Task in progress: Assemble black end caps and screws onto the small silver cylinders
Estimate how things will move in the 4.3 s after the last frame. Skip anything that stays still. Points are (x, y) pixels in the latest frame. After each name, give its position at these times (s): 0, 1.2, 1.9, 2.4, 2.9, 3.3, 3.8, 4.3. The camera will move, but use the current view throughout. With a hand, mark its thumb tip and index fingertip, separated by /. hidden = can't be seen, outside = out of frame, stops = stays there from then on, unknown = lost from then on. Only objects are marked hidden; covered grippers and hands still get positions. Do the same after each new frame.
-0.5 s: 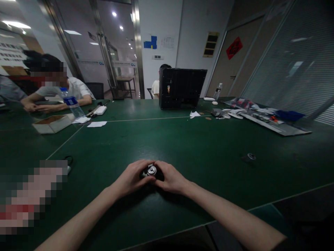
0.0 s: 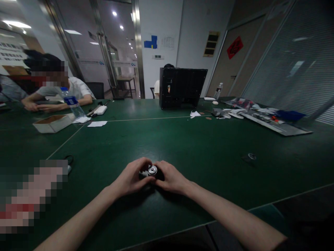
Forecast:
left hand: (152, 178)/(152, 169) (152, 174)/(152, 171) (152, 173)/(153, 168) (152, 177)/(154, 168) (151, 178)/(155, 169) (153, 181)/(152, 169) (154, 180)/(157, 171) (155, 182)/(157, 173)
right hand: (154, 182)/(152, 172) (153, 182)/(152, 173) (153, 182)/(153, 170) (155, 181)/(153, 171) (154, 183)/(153, 171) (154, 181)/(153, 172) (157, 171)/(153, 168) (155, 170)/(154, 171)

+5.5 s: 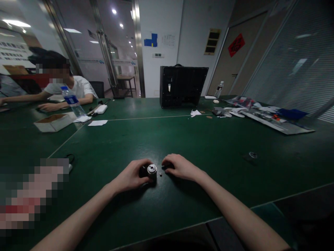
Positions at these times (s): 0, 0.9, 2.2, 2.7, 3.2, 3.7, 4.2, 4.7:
larger silver cylinder: (152, 172) (151, 171) (153, 172) (153, 172) (178, 154) (272, 176) (276, 170) (276, 170)
right hand: (166, 172)/(162, 167) (155, 179)/(151, 166) (156, 180)/(150, 167) (155, 181)/(151, 168) (178, 163)/(178, 153) (268, 178)/(274, 175) (262, 167)/(287, 160) (163, 178)/(159, 174)

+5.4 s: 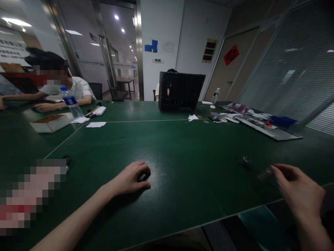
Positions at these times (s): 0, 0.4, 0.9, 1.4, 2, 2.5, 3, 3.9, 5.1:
smaller dark silver cylinder: (245, 161) (245, 161) (245, 161) (245, 161) (243, 160) (213, 158) (156, 175) (154, 174) (153, 174)
left hand: (151, 185)/(150, 176) (151, 184)/(150, 175) (152, 184)/(150, 176) (151, 184)/(150, 175) (150, 185)/(149, 175) (151, 185)/(149, 175) (151, 185)/(150, 175) (149, 176)/(150, 175) (149, 174)/(149, 176)
right hand: (272, 168)/(275, 167) (275, 171)/(277, 169) (276, 172)/(277, 171) (273, 171)/(276, 170) (245, 163)/(244, 155) (216, 161)/(212, 155) (161, 176)/(154, 173) (156, 182)/(151, 173) (155, 182)/(150, 173)

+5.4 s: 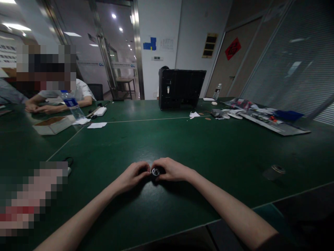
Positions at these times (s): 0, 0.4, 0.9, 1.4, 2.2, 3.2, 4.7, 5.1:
smaller dark silver cylinder: (156, 174) (155, 173) (155, 173) (154, 174) (154, 173) (151, 170) (149, 168) (149, 167)
left hand: (151, 173)/(150, 176) (150, 172)/(150, 174) (150, 179)/(147, 177) (151, 180)/(148, 178) (152, 182)/(149, 176) (150, 172)/(152, 168) (152, 174)/(146, 170) (147, 175)/(147, 167)
right hand: (157, 182)/(152, 173) (157, 182)/(153, 172) (157, 180)/(152, 172) (156, 181)/(152, 172) (156, 180)/(153, 173) (153, 181)/(155, 170) (153, 172)/(152, 174) (155, 174)/(152, 174)

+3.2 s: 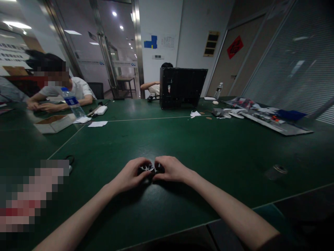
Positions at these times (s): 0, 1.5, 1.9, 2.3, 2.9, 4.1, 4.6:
left hand: (151, 171)/(152, 167) (152, 173)/(147, 169) (147, 174)/(148, 165) (149, 176)/(147, 166) (148, 176)/(147, 167) stops
right hand: (154, 180)/(156, 169) (154, 171)/(153, 173) (156, 173)/(153, 173) (158, 177)/(154, 173) stops

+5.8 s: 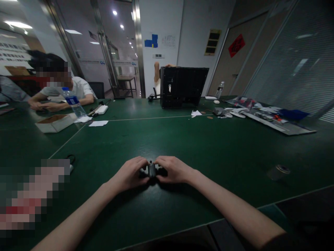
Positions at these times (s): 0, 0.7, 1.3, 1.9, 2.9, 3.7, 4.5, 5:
smaller dark silver cylinder: (152, 170) (155, 174) (155, 179) (155, 180) (153, 170) (154, 171) (155, 169) (155, 168)
left hand: (147, 177)/(148, 170) (153, 182)/(151, 176) (153, 188)/(151, 180) (153, 192)/(151, 183) (153, 178)/(153, 167) (150, 177)/(151, 170) stops
right hand: (159, 178)/(154, 168) (161, 185)/(158, 175) (161, 188)/(160, 179) (162, 191)/(158, 181) (160, 177)/(154, 166) (157, 179)/(151, 169) (159, 174)/(152, 166) (158, 174)/(152, 167)

